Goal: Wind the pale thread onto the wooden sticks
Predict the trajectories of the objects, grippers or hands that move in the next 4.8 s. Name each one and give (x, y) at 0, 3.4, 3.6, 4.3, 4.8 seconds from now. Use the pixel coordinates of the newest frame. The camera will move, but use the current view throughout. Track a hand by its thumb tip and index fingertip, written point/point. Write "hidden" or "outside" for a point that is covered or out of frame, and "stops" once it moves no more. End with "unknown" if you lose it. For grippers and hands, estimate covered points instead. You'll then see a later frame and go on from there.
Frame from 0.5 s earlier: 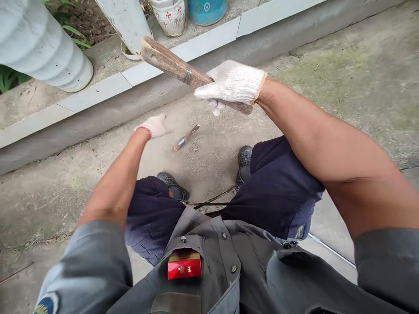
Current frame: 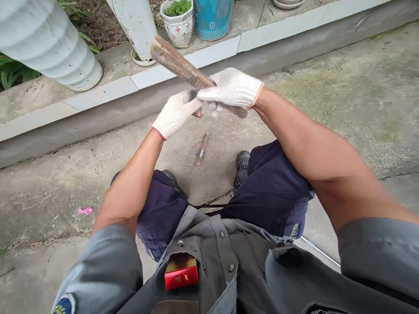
long wooden stick: (200, 81) (237, 105) (220, 99) hidden hidden
pale thread: (193, 83) (213, 117) (208, 112) (223, 132) (217, 124)
left hand: (204, 100)/(205, 104) (210, 135)/(202, 144) (208, 133)/(202, 140) (215, 146)/(212, 150) (208, 137)/(204, 142)
right hand: (196, 101)/(206, 102) (225, 115)/(230, 110) (218, 112)/(222, 102) unknown

